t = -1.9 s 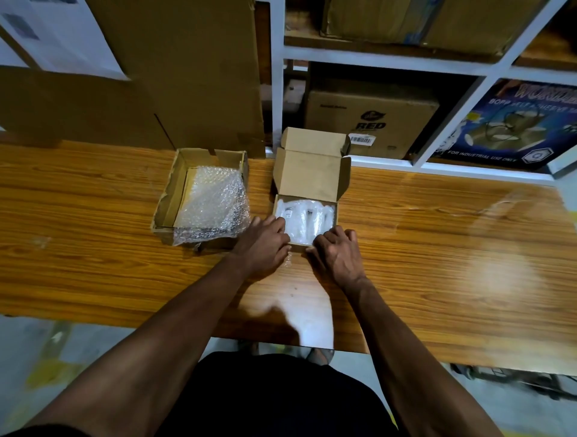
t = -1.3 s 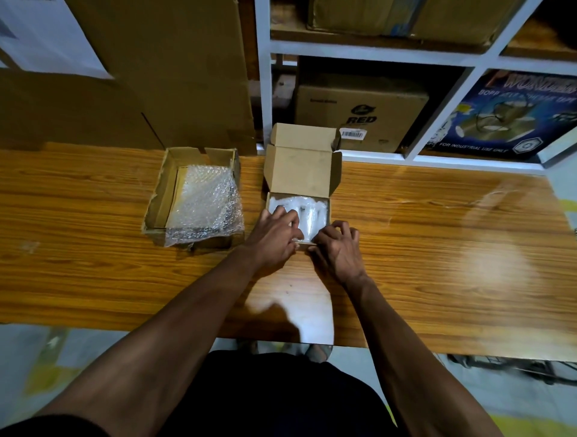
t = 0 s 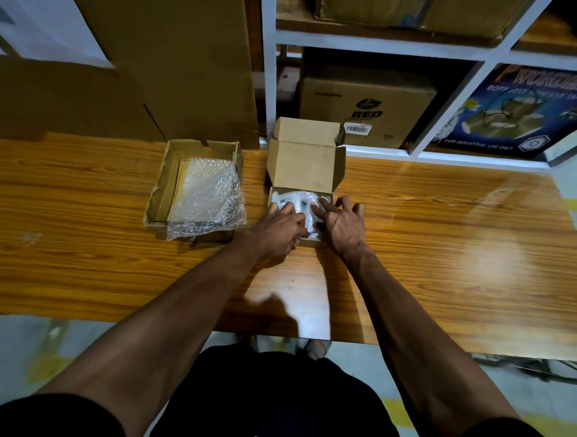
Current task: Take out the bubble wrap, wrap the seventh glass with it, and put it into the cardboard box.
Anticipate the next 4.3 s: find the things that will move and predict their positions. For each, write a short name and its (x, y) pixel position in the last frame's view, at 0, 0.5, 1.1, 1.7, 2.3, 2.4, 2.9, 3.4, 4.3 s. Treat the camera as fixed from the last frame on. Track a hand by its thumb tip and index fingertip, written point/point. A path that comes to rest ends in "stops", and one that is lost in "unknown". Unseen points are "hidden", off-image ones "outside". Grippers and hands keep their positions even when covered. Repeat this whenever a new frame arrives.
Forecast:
left hand: (300, 239)/(307, 234) (300, 239)/(311, 232) (287, 239)/(291, 229) (295, 209)/(293, 193) (290, 206)/(289, 193) (288, 210)/(285, 191) (290, 215)/(287, 197) (301, 226)/(299, 205) (298, 222)/(299, 196)
right hand: (317, 226)/(315, 204) (322, 234)/(317, 201) (306, 228)/(314, 207) (305, 220)/(313, 197) (307, 215)/(316, 197) (309, 218)/(321, 199) (311, 219)/(324, 198) (301, 228)/(306, 203) (305, 224)/(311, 197)

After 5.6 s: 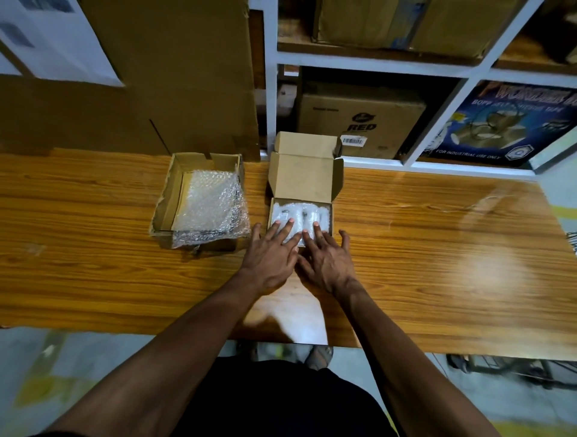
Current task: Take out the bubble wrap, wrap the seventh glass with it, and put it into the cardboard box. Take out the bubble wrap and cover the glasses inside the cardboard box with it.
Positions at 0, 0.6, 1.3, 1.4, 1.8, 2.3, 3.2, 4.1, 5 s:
clear bubble wrap sheet: (212, 211) (212, 203) (246, 202) (255, 207) (298, 222) stops
left hand: (298, 249)/(299, 229) (239, 228)/(225, 205) (200, 157)/(204, 161) (211, 159)/(217, 162) (254, 177)/(268, 182) (272, 200)/(267, 190) (280, 201)/(275, 194) (297, 221)/(289, 200) (296, 221)/(290, 204)
right hand: (298, 255)/(307, 231) (239, 200)/(249, 209) (255, 178)/(238, 172) (262, 179)/(244, 175) (298, 178)/(285, 171) (337, 207)/(342, 201) (300, 224)/(307, 206) (298, 225)/(312, 206) (295, 223)/(314, 212)

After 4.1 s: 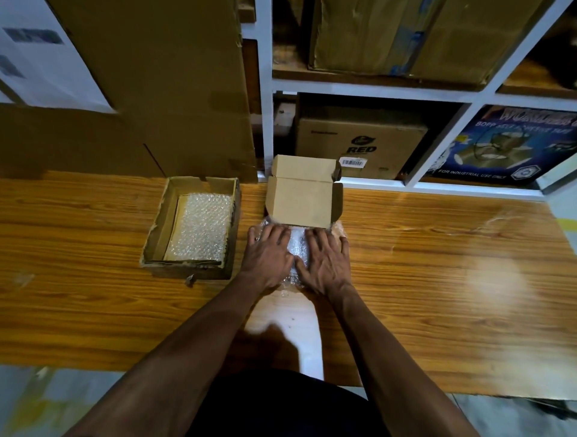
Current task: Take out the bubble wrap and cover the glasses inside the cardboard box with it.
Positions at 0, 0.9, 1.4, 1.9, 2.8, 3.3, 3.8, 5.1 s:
left hand: (294, 251)/(287, 227) (294, 249)/(288, 230) (291, 249)/(282, 230) (289, 250)/(280, 231) (290, 249)/(279, 234) (284, 250)/(278, 234) (268, 256)/(263, 235) (275, 260)/(270, 260)
right hand: (296, 254)/(311, 232) (293, 252)/(313, 239) (298, 251)/(320, 243) (296, 250)/(324, 239) (296, 249)/(323, 244) (305, 253)/(326, 239) (284, 257)/(276, 235) (275, 253)/(273, 239)

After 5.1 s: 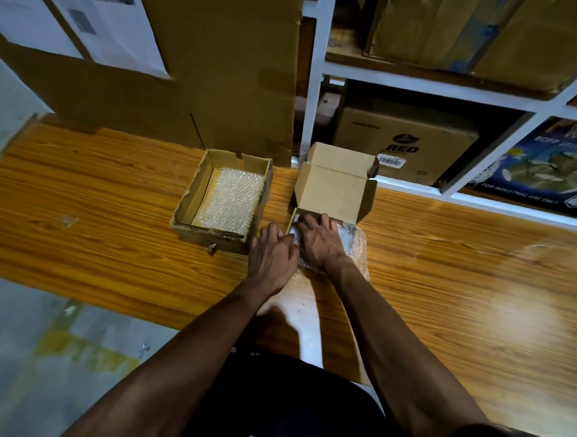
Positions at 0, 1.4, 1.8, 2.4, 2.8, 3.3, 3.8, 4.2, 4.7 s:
left hand: (296, 243)/(290, 243) (293, 264)/(287, 245) (303, 266)/(288, 248) (307, 267)/(292, 233) (290, 275)/(288, 240) (287, 261)/(290, 248) (286, 256)/(292, 253) (288, 261)/(292, 257) (290, 263)/(285, 260)
right hand: (297, 237)/(297, 224) (299, 238)/(298, 219) (297, 241)/(299, 220) (295, 234)/(298, 226) (299, 233)/(301, 220) (297, 259)/(305, 240) (314, 267)/(310, 258) (311, 268)/(312, 261) (316, 268)/(316, 264)

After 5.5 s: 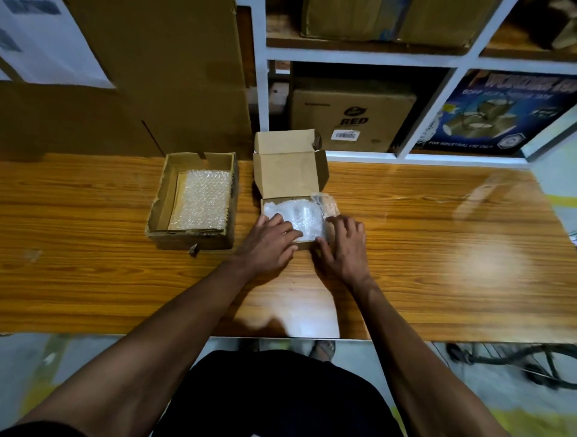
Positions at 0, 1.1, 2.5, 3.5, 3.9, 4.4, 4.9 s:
left hand: (296, 246)/(297, 235) (305, 246)/(312, 238) (274, 227)/(271, 216) (272, 229)/(271, 208) (268, 230)/(269, 218) (291, 231)/(272, 214) (287, 248)/(273, 219)
right hand: (321, 237)/(333, 223) (329, 230)/(327, 224) (324, 219)/(325, 203) (320, 233)/(321, 205) (323, 227)/(325, 210) (305, 230)/(322, 214) (305, 247)/(322, 214)

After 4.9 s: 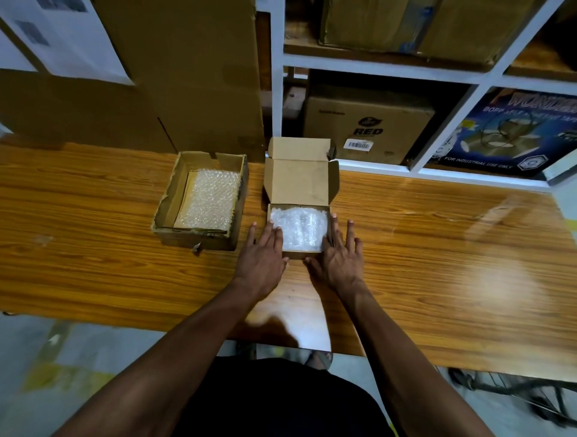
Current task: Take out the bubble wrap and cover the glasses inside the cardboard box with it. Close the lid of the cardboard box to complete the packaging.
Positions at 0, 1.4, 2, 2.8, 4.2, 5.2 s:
left hand: (288, 255)/(278, 225) (267, 250)/(270, 244) (278, 249)/(278, 238) (297, 233)/(296, 210) (300, 245)/(296, 219) (272, 166)/(257, 159)
right hand: (307, 256)/(328, 224) (324, 258)/(324, 249) (312, 256)/(318, 244) (307, 232)/(311, 209) (299, 252)/(312, 222) (352, 178)/(369, 174)

